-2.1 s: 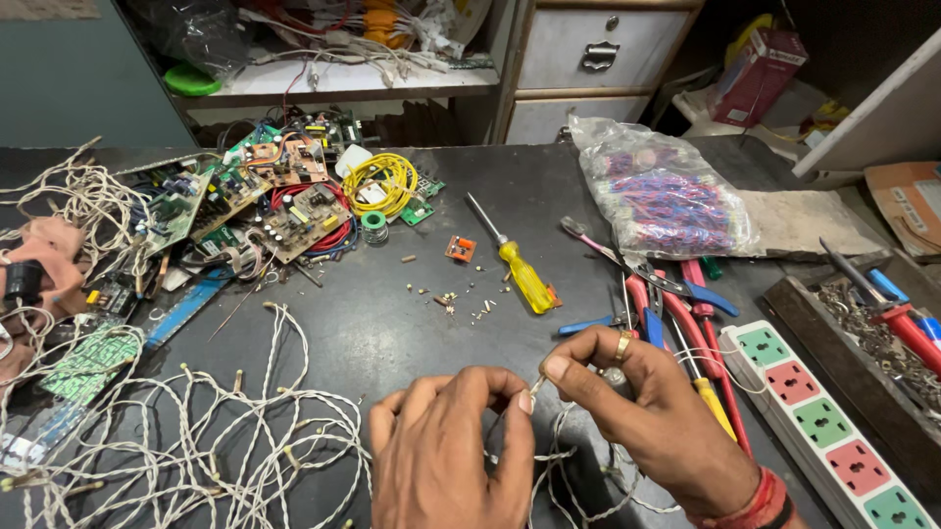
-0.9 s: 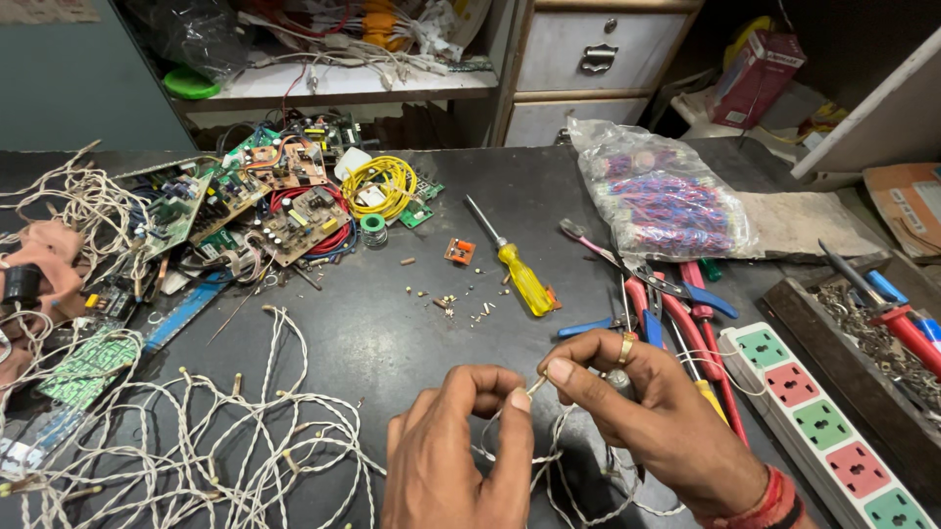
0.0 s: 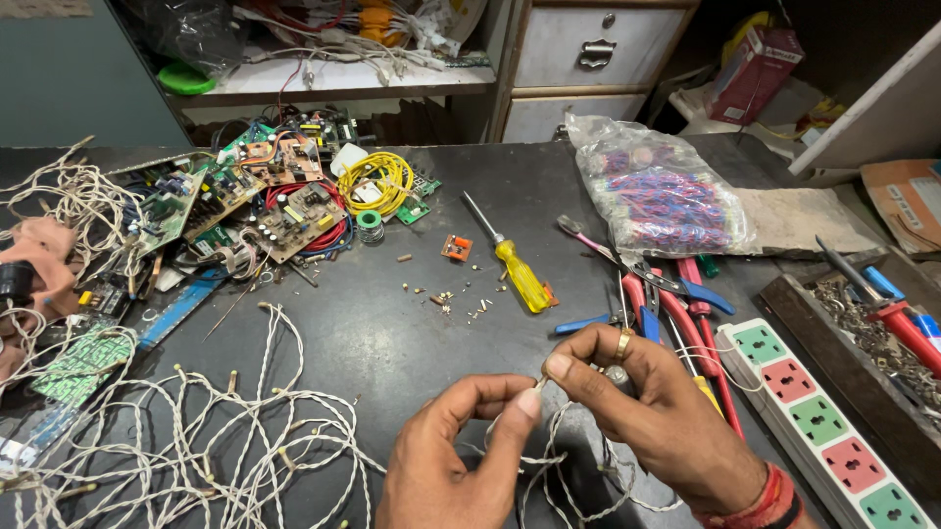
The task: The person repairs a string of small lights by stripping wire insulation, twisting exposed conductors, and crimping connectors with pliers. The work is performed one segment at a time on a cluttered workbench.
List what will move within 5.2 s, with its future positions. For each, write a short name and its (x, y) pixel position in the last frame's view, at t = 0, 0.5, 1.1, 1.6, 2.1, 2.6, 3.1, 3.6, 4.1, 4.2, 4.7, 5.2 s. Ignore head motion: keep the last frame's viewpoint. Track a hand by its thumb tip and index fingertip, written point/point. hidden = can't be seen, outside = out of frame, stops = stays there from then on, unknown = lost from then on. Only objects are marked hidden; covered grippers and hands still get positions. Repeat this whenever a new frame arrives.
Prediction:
white twisted-wire light string: (535, 389) (539, 403) (544, 416) (545, 419) (541, 418) (542, 421) (546, 430) (546, 432) (542, 426) (542, 426) stops
clear-handled tester screwdriver: (616, 378) (707, 352) (683, 361) (658, 370) (647, 361) (635, 360) (629, 365) (629, 364) (626, 366) stops
tiny beige bulb sleeve: (543, 381) (546, 396) (553, 409) (554, 413) (550, 412) (549, 417) (553, 425) (553, 426) (549, 421) (549, 421) stops
left hand: (528, 405)/(524, 396) (530, 419)/(527, 412) (532, 434)/(529, 428) (534, 432)/(529, 426) (530, 433)/(526, 432) (529, 437)/(526, 438) (529, 443)/(526, 444) (528, 448)/(527, 448) (526, 439)/(525, 442) (525, 438)/(526, 444) (523, 443)/(522, 446) (526, 448)/(524, 450)
right hand: (562, 371)/(557, 378) (795, 304)/(719, 283) (807, 310)/(742, 273) (778, 316)/(717, 281) (767, 309)/(703, 277) (748, 305)/(689, 270) (729, 298)/(684, 273) (734, 297)/(688, 267) (724, 296)/(674, 267) (724, 297)/(677, 266) (720, 298)/(670, 267) (713, 298)/(668, 269)

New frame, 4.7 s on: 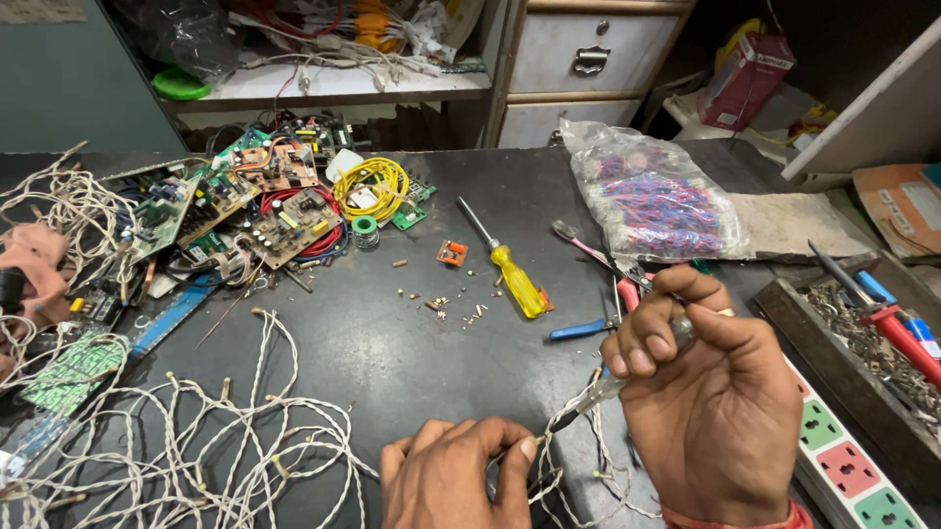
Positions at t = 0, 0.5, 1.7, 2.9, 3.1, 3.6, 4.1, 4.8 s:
white twisted-wire light string: (540, 439) (540, 444) (539, 443) (541, 449) (541, 450) (539, 448) (522, 407) (527, 405)
clear-handled tester screwdriver: (620, 378) (620, 380) (617, 378) (615, 384) (613, 381) (619, 381) (620, 406) (624, 400)
tiny beige bulb sleeve: (547, 435) (547, 440) (546, 438) (550, 444) (549, 444) (548, 444) (531, 400) (536, 399)
left hand: (520, 454)/(520, 457) (524, 459)/(522, 461) (523, 458)/(520, 458) (523, 463)/(518, 466) (525, 464)/(520, 464) (521, 461)/(519, 459) (510, 418)/(506, 411) (519, 425)/(512, 415)
right hand: (717, 310)/(667, 279) (709, 310)/(664, 281) (710, 312)/(664, 283) (697, 309)/(662, 280) (698, 309)/(666, 277) (718, 306)/(674, 287) (540, 414)/(532, 405) (549, 414)/(539, 400)

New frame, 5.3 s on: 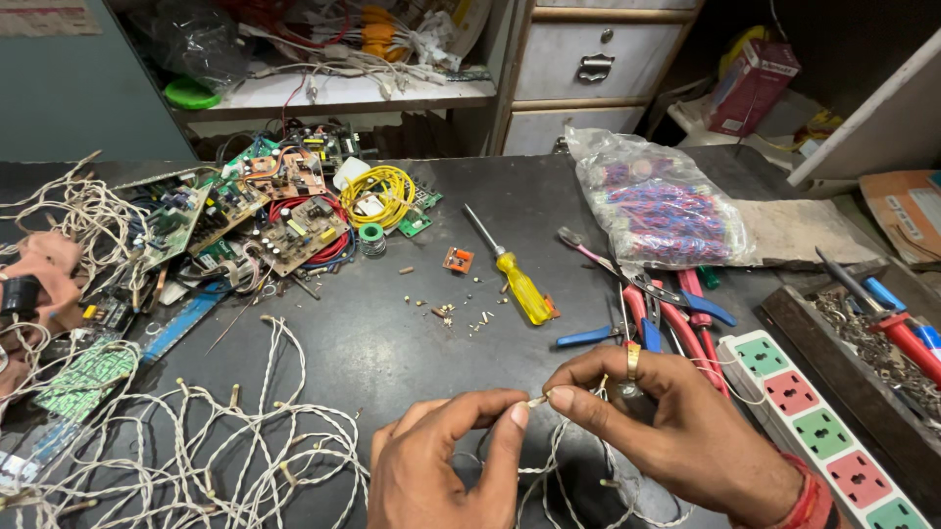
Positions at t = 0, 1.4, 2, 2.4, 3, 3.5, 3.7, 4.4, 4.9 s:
white twisted-wire light string: (532, 404) (532, 408) (528, 415) (537, 408) (540, 415) (542, 418) (542, 420) (551, 431) (549, 426)
tiny beige bulb sleeve: (543, 398) (543, 403) (537, 409) (541, 402) (547, 407) (549, 411) (549, 413) stops
left hand: (521, 419)/(519, 405) (516, 418)/(514, 412) (507, 411)/(517, 410) (525, 410)/(527, 409) (524, 419)/(523, 414) (525, 418)/(530, 415) (526, 418)/(528, 415) (533, 425)/(539, 430) (531, 419)/(538, 426)
right hand: (571, 408)/(556, 401) (563, 406)/(557, 401) (564, 415)/(556, 403) (562, 410)/(552, 402) (568, 410)/(556, 406) (571, 413)/(566, 408) stops

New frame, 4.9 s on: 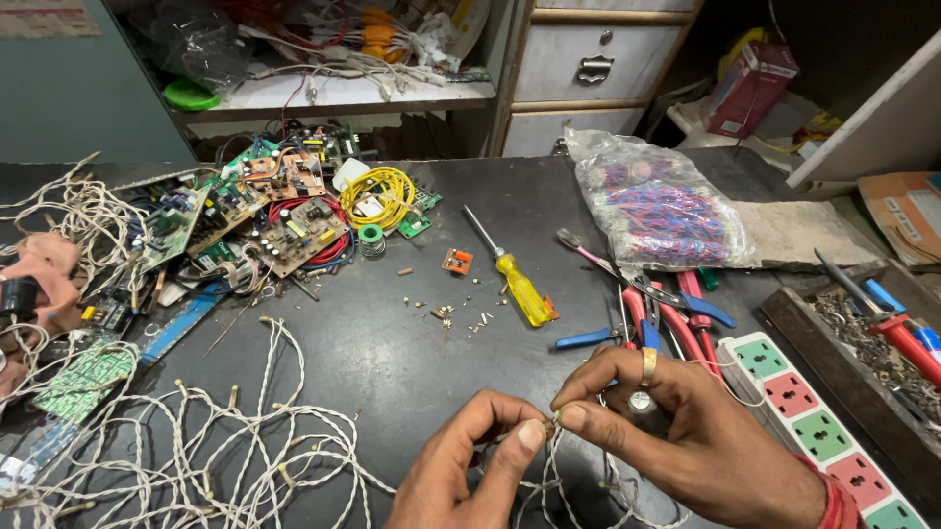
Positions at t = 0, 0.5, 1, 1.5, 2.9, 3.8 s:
white twisted-wire light string: (548, 431) (549, 432) (548, 432) (544, 429) (534, 415) (533, 413)
clear-handled tester screwdriver: (641, 406) (637, 407) (639, 405) (635, 404) (620, 403) (614, 404)
left hand: (531, 423)/(538, 430) (534, 427)/(538, 430) (530, 424)/(538, 433) (529, 424)/(534, 430) (516, 424)/(511, 421) (524, 425)/(519, 415)
right hand: (574, 423)/(569, 415) (573, 422)/(568, 416) (572, 425)/(566, 415) (569, 423)/(563, 417) (558, 411)/(556, 407) (562, 405)/(564, 405)

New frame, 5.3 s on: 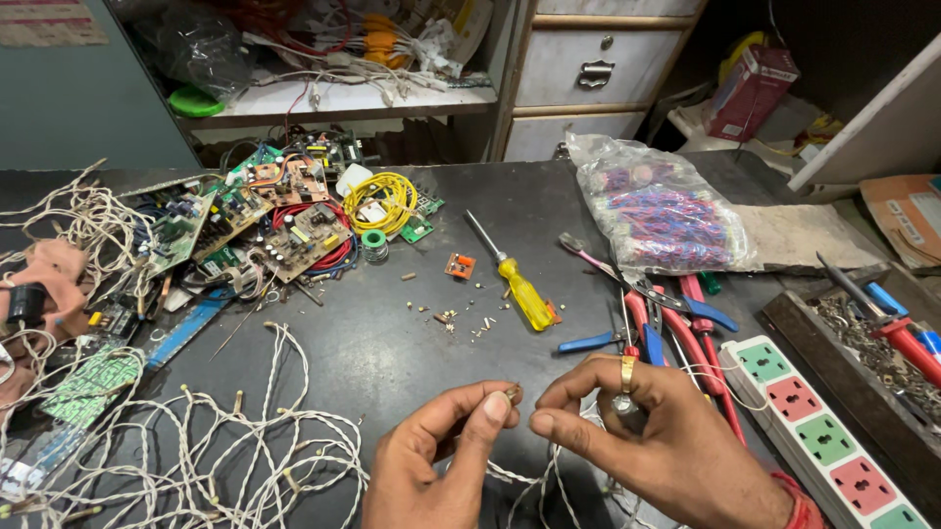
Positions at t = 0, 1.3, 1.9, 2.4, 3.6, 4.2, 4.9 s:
clear-handled tester screwdriver: (623, 408) (607, 406) (617, 404) (593, 413) (596, 414) (596, 410) (587, 414)
tiny beige bulb sleeve: (515, 391) (529, 378) (553, 378) (509, 363) stops
left hand: (501, 398)/(509, 390) (515, 403)/(512, 399) (490, 401)/(492, 399) (494, 402)/(497, 395) (502, 395)/(504, 389) (511, 397)/(509, 388) (504, 385)/(502, 394)
right hand: (546, 430)/(551, 416) (547, 393)/(541, 386) (555, 388)/(564, 379) (526, 407)/(515, 394) (524, 396)/(528, 394) (535, 400)/(531, 401) (533, 403)/(531, 405)

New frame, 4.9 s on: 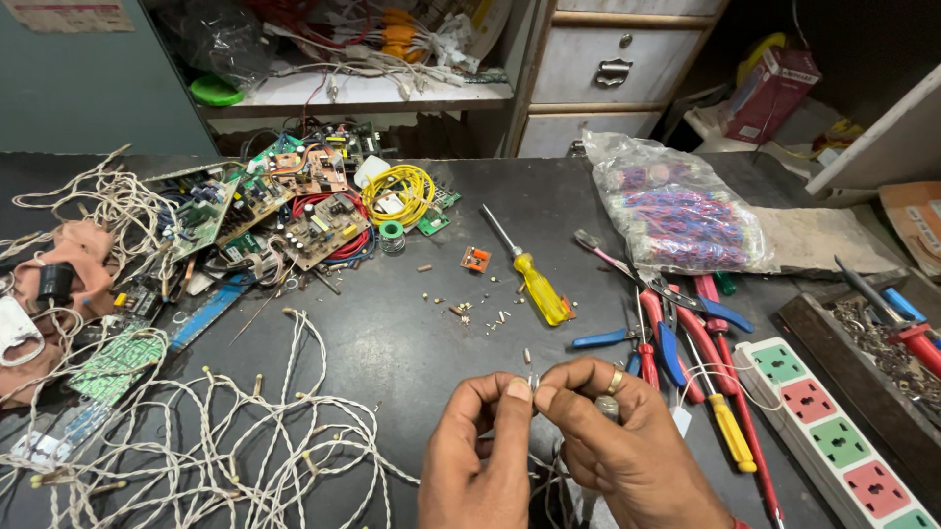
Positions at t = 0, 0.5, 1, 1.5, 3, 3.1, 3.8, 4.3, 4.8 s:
white twisted-wire light string: (532, 388) (529, 394) (526, 390) (528, 398) (529, 380) (534, 384) (536, 429) (530, 401) (530, 395)
clear-handled tester screwdriver: (606, 410) (610, 410) (617, 408) (606, 415) (621, 436) (630, 436) (638, 428) (630, 423) (625, 424)
left hand: (524, 378)/(521, 386) (504, 376)/(503, 381) (493, 378)/(502, 381) (508, 386)/(501, 377) (507, 381)/(461, 376) (512, 378)/(469, 376) (507, 410)/(481, 382) (498, 411)/(461, 379) (507, 410)/(462, 368)
right hand: (552, 397)/(549, 399) (557, 396)/(552, 394) (567, 387)/(558, 391) (556, 394)/(552, 393) (555, 417)/(560, 392) (567, 419)/(571, 392) (580, 439)/(571, 437) (566, 411)/(550, 409) (569, 401)/(557, 410)

